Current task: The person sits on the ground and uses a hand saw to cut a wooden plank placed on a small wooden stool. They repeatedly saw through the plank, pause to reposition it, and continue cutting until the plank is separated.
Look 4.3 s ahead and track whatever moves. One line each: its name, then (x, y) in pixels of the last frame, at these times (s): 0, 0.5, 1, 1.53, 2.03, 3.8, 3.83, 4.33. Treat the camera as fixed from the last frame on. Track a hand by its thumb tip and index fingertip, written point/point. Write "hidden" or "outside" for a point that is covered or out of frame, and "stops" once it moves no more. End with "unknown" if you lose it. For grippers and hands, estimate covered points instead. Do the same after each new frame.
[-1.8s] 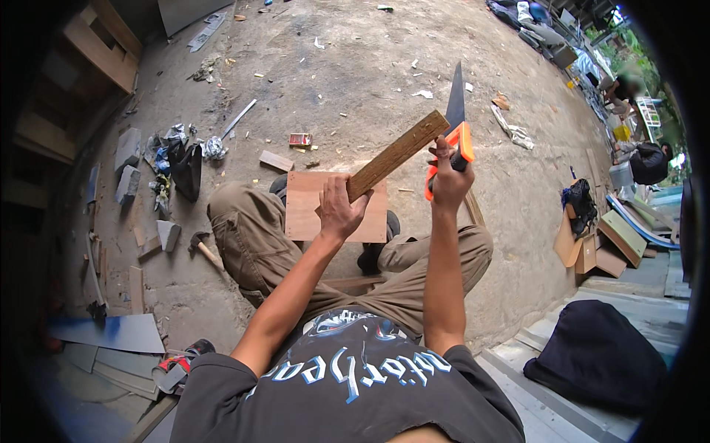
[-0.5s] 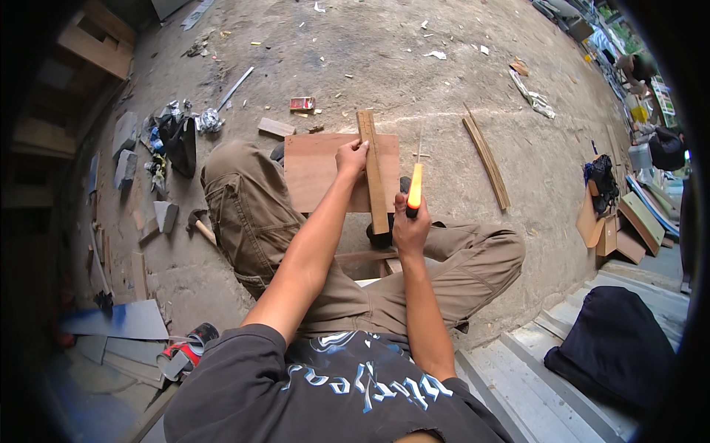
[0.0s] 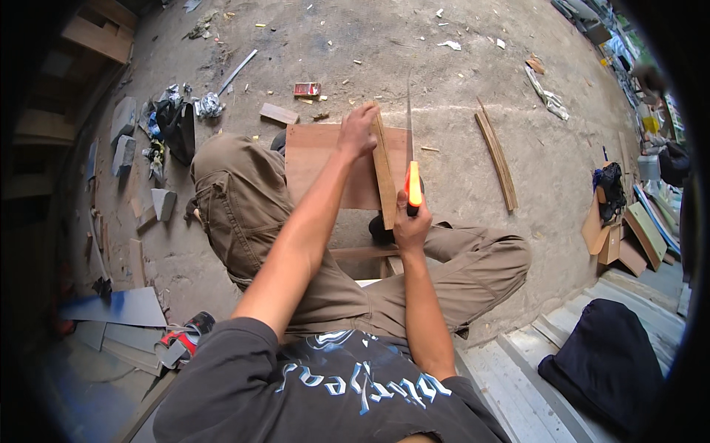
hand saw with orange handle: (412, 158) (455, 163) (450, 163) (427, 159) (418, 157) (444, 113) (444, 112) (450, 137)
narrow wooden plank: (383, 168) (383, 172) (366, 133) (379, 120) (395, 119) (384, 141) (385, 140) (376, 153)
left hand: (372, 133)/(377, 111) (353, 146)/(358, 139) (369, 142)/(376, 153) (382, 139)/(387, 147) (393, 134)/(390, 146) (363, 152)/(352, 152) (364, 151)/(353, 153) (372, 160)/(363, 164)
right hand: (400, 191)/(405, 202) (440, 187)/(436, 190) (433, 189)/(431, 190) (410, 182)/(414, 181) (408, 184)/(408, 177) (440, 124)/(438, 124) (439, 123)/(438, 123) (440, 152)/(440, 153)

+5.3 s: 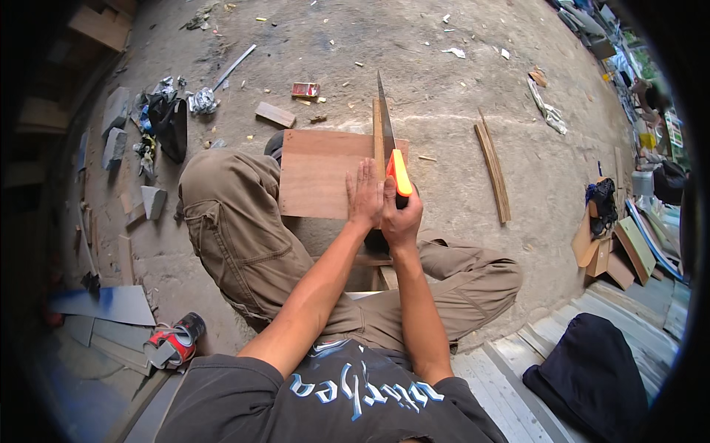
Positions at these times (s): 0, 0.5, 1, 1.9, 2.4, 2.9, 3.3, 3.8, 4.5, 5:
hand saw with orange handle: (392, 147) (383, 149) (386, 152) (390, 163) (384, 160) (377, 147) (381, 165) (385, 151) (384, 176) (385, 150)
narrow wooden plank: (379, 155) (385, 139) (379, 152) (377, 152) (368, 145) stops
left hand: (384, 186)/(371, 161) (391, 195)/(379, 167) (384, 188)/(374, 163) (371, 172)/(356, 151) (377, 179)/(359, 156) (373, 184)/(361, 156) (370, 184)/(359, 155) (376, 186)/(359, 155) (376, 186)/(355, 156) (375, 184)/(361, 154)
right hand: (387, 180)/(389, 185) (366, 175)/(373, 181) (378, 187)/(384, 188) (387, 190)/(382, 198) (384, 193)/(381, 195) (369, 178)/(372, 175) (377, 196)/(376, 204) (386, 178)/(383, 187) (382, 203)/(380, 206) (386, 177)/(384, 180)

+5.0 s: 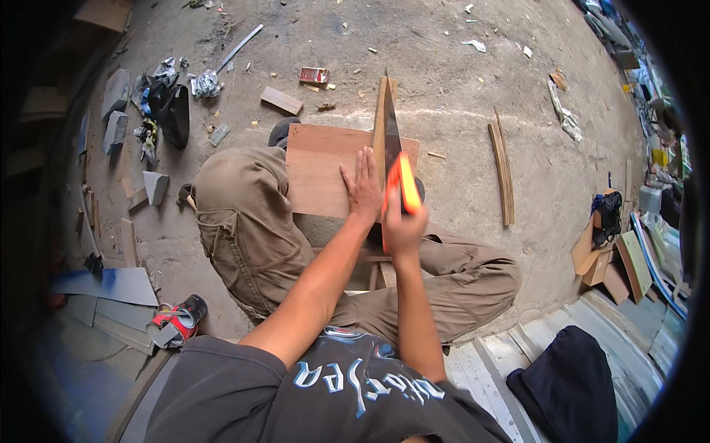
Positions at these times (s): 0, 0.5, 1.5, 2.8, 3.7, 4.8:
hand saw with orange handle: (395, 157) (401, 135) (397, 175) (405, 131) (420, 151) (500, 165)
narrow wooden plank: (379, 142) (385, 140) (385, 144) (387, 140) (366, 144) (405, 189)
left hand: (382, 181)/(369, 151) (385, 181)/(372, 150) (377, 175)/(369, 153) (381, 172)/(377, 151) (370, 147)/(358, 144) (383, 185)/(395, 205)
right hand: (393, 186)/(391, 187) (396, 172)/(392, 180) (388, 209)/(384, 215) (403, 156)/(398, 166) (436, 161)/(432, 179) (472, 165)/(471, 179)

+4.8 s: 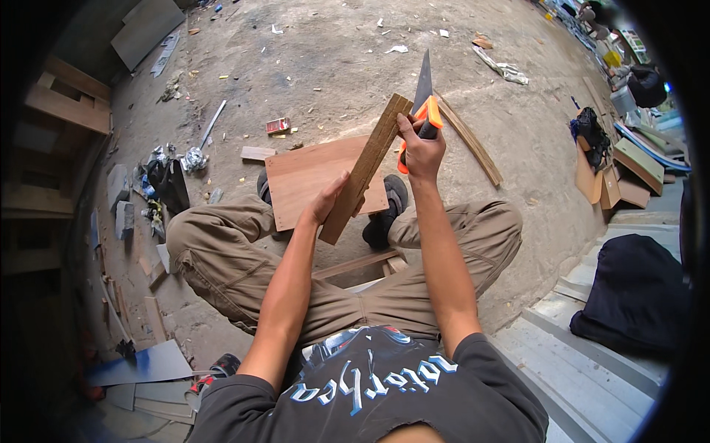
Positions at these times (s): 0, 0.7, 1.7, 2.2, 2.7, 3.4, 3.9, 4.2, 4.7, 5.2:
hand saw with orange handle: (425, 105) (427, 135) (380, 156) (385, 155) (382, 151) (385, 160) (390, 164) (384, 165) (392, 175) (394, 171)
narrow wooden plank: (366, 168) (348, 169) (372, 164) (379, 158) (375, 160) (377, 163) (375, 165) (380, 161) (381, 167) (382, 167)
left hand: (345, 170)/(366, 188) (361, 173)/(335, 174) (370, 165)/(365, 171) (375, 162)/(366, 144) (374, 164)/(366, 147) (374, 164)/(366, 147) (372, 168)/(368, 142) (382, 168)/(371, 144) (372, 147)/(359, 129) (372, 148)/(362, 131)
right hand: (403, 118)/(410, 130) (404, 151)/(412, 157) (375, 189)/(379, 196) (382, 190)/(385, 197) (380, 187)/(382, 198) (379, 197)/(384, 206) (388, 201)/(398, 194) (388, 200)/(398, 191) (396, 214)/(405, 204) (398, 205)/(405, 196)

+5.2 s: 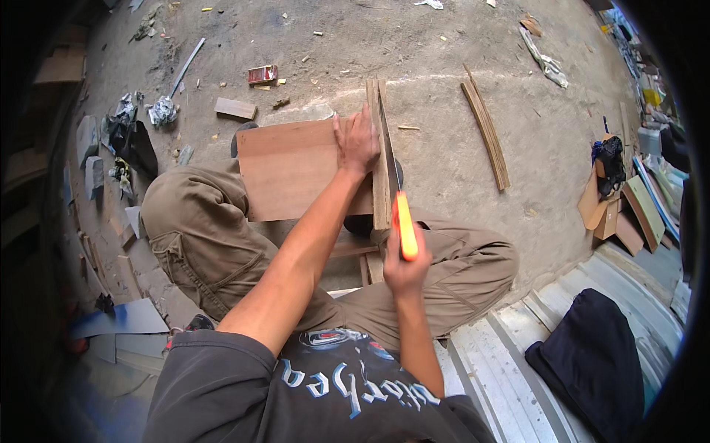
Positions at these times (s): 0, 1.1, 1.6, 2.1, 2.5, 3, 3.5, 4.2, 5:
hand saw with orange handle: (396, 183) (394, 221) (398, 241) (394, 205) (393, 117) (393, 115) (393, 133) (390, 106) (396, 212)
right hand: (391, 229)/(401, 217) (390, 258)/(402, 243) (394, 282)/(406, 267) (388, 251)/(398, 239) (384, 157)/(391, 156) (385, 166)/(390, 173) (392, 172)/(394, 177) (382, 142)/(388, 150) (389, 263)/(395, 265)

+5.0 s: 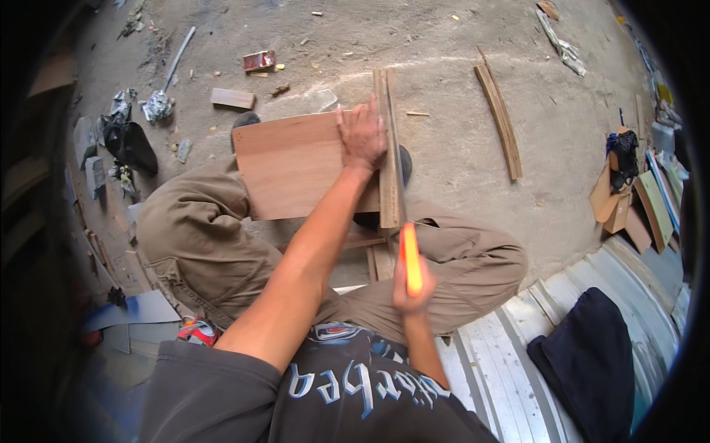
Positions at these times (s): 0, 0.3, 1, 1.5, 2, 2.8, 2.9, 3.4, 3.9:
hand saw with orange handle: (404, 213) (397, 152) (404, 239) (411, 147) (419, 141) (396, 127) (393, 153) (395, 127) (401, 129)
narrow wooden plank: (388, 148) (388, 148) (392, 149) (390, 156) (387, 141) (381, 128) (381, 131) (383, 133) (387, 135)
left hand: (382, 122)/(370, 95) (385, 121)/(373, 95) (385, 119)/(374, 92) (389, 121)/(383, 95) (389, 125)/(378, 98) (382, 138)/(377, 111) (380, 137)/(373, 111) (381, 144)/(375, 117) (383, 143)/(377, 113)
right hand: (395, 265)/(401, 268) (389, 194)/(394, 198) (398, 272)/(401, 271) (403, 185)/(399, 194) (408, 170)/(402, 182) (380, 159)/(383, 172) (375, 189)/(378, 203) (381, 168)/(384, 182) (386, 177)/(390, 191)

